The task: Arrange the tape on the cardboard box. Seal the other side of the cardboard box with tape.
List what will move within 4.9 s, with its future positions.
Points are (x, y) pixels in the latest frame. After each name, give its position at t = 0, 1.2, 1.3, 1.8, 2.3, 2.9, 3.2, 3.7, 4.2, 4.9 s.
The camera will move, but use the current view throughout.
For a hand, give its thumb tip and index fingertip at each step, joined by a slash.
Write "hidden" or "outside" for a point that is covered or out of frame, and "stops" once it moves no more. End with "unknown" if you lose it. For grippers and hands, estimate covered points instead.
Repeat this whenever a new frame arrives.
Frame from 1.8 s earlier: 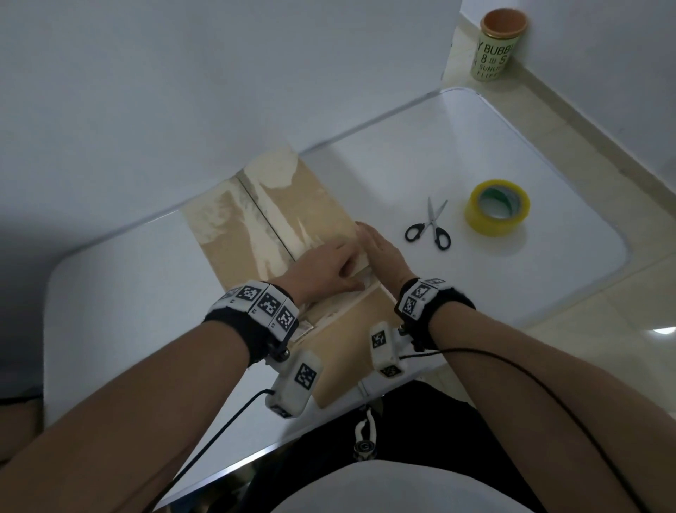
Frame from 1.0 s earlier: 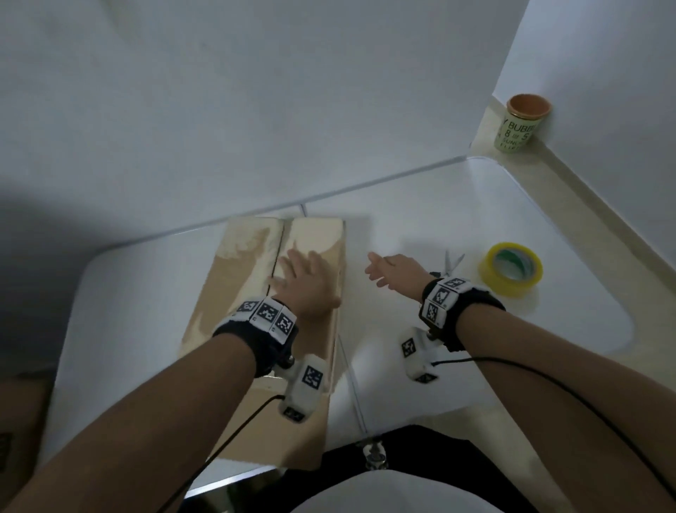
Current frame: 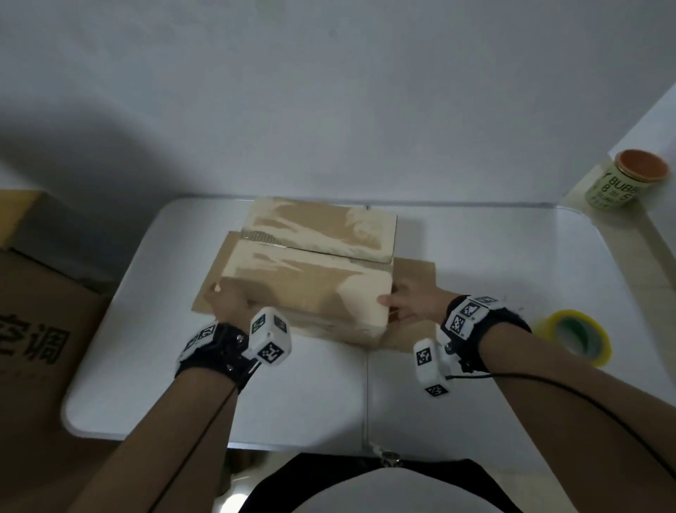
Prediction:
brown cardboard box: (312, 270) (354, 281) (365, 282) (384, 282) (390, 275) (391, 281) stops
yellow tape roll: (576, 338) (576, 338) (576, 338) (576, 338) (576, 338) (580, 335) (586, 331) (500, 234) (435, 234) (395, 293)
left hand: (223, 281)/(222, 285) (290, 237)/(273, 229) (302, 232)/(287, 223) (323, 222)/(313, 220) (371, 228)/(354, 211) (455, 228)/(462, 223) (472, 233)/(486, 229) (457, 190)/(455, 205) (410, 205)/(411, 196) (356, 265)/(355, 256)
right hand: (373, 299)/(384, 293) (419, 257)/(430, 279) (431, 260)/(439, 280) (445, 276)/(445, 309) (453, 287)/(442, 304) (540, 335)/(561, 333) (559, 326)/(562, 335) (509, 224)/(505, 240) (427, 216)/(444, 233) (371, 258)/(388, 277)

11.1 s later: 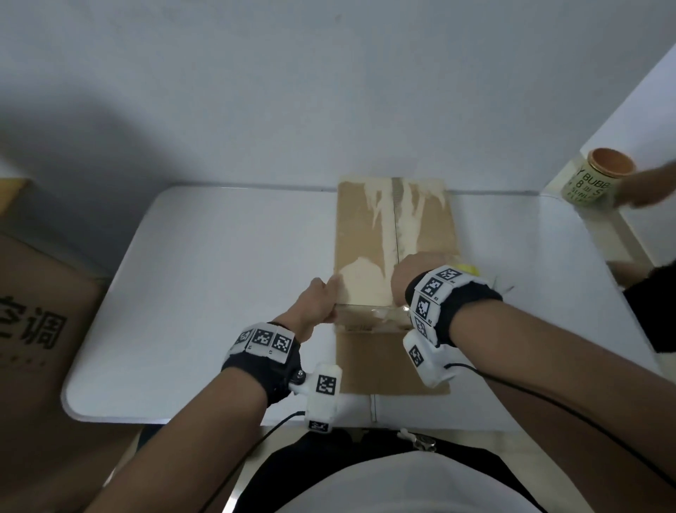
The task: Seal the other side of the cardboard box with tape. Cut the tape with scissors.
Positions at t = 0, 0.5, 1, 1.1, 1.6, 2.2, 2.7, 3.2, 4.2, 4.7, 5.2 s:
yellow tape roll: hidden hidden (426, 302) (431, 304) (447, 315) (500, 330) (513, 311) (496, 292) (505, 295) (526, 283) (526, 275)
left hand: (336, 276)/(338, 293) (345, 278)/(330, 293) (367, 293)/(358, 275) (385, 305)/(379, 291) (387, 314)/(383, 302) (399, 312)/(390, 298) (402, 314)/(387, 293) (399, 313)/(394, 291) (458, 309)/(463, 288) (518, 303)/(502, 292) (514, 289)/(512, 287)

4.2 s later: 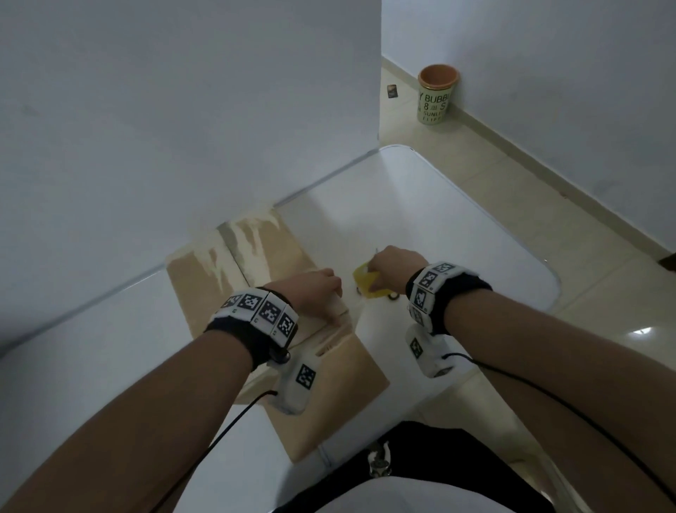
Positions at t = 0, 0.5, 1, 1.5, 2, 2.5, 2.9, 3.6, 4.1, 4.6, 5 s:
yellow tape roll: (373, 280) (382, 261) (380, 252) (380, 252) (387, 257) (396, 261) (396, 263) (384, 241) (378, 236) (395, 236) (420, 236)
black-handled scissors: (391, 291) (391, 291) (391, 291) (391, 287) (415, 291) (396, 337) (380, 315) (411, 320) (406, 291) stops
left hand: (338, 321)/(338, 294) (383, 286)/(371, 277) (374, 273)/(376, 268) (375, 272)/(378, 266) (382, 274)/(386, 264) (386, 279)/(390, 270) (387, 279)/(391, 271) (382, 260)/(386, 252) (370, 253)/(373, 241) (385, 254)/(396, 231) (382, 238)/(384, 232)
right hand: (373, 286)/(375, 274) (381, 269)/(376, 269) (414, 269)/(403, 268) (395, 282)/(394, 277) (415, 299)/(422, 291) (397, 341)/(389, 343) (374, 325)/(371, 323) (398, 327)/(410, 330) (422, 263)/(418, 255) (387, 242)/(392, 231) (390, 246)/(388, 228)

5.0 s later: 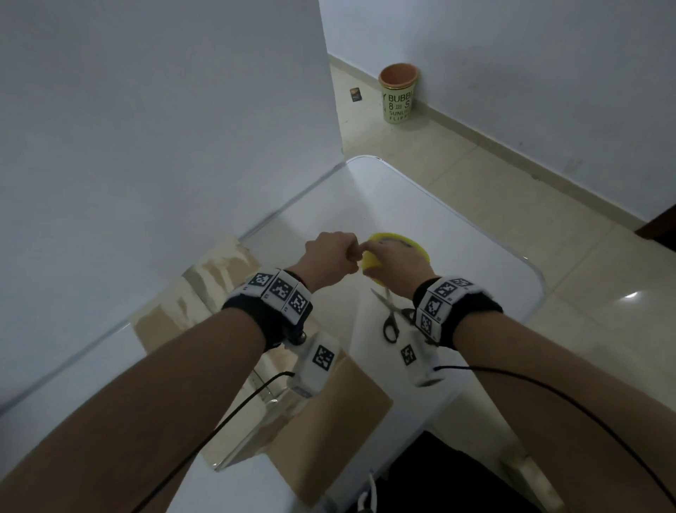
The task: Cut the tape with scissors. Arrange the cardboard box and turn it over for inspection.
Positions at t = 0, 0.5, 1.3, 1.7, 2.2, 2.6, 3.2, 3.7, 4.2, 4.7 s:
brown cardboard box: (238, 354) (238, 354) (238, 354) (244, 354) (246, 344) (245, 347) (244, 342) (244, 339) (245, 341) (254, 344)
yellow tape roll: (394, 257) (460, 260) (439, 286) stops
left hand: (354, 265)/(356, 257) (346, 243)/(351, 230) (251, 330)/(251, 333) (255, 413)/(229, 420) (258, 425)/(242, 421) (263, 427)/(240, 422) (298, 386)/(277, 383) (301, 384)/(277, 384) (296, 397)/(277, 393) (182, 391)/(186, 389)
right hand: (364, 271)/(360, 251) (431, 262)/(428, 256) (347, 323)/(354, 333) (324, 398)/(326, 407) (269, 394)/(271, 419) (320, 335)/(325, 353) (329, 319)/(346, 352) (303, 329)/(321, 322) (310, 323)/(309, 314) (295, 321)/(307, 301)

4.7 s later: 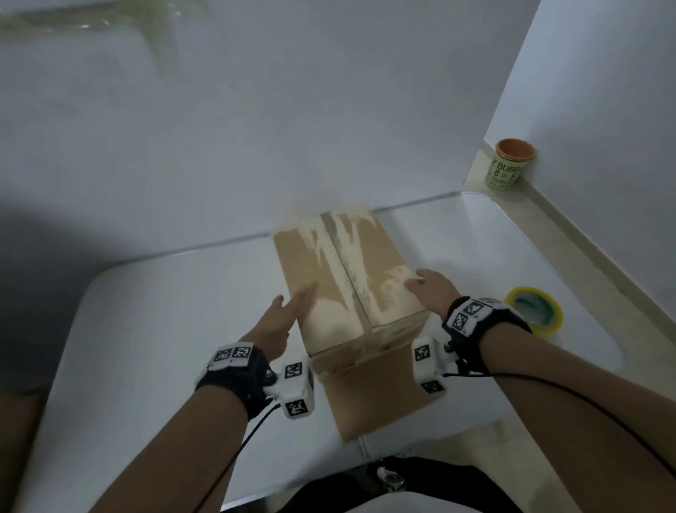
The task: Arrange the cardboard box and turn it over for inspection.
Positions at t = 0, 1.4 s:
brown cardboard box: (351, 291) (321, 272)
left hand: (312, 286)/(299, 293) (286, 261)/(286, 238)
right hand: (406, 280)/(414, 273) (415, 235)/(416, 235)

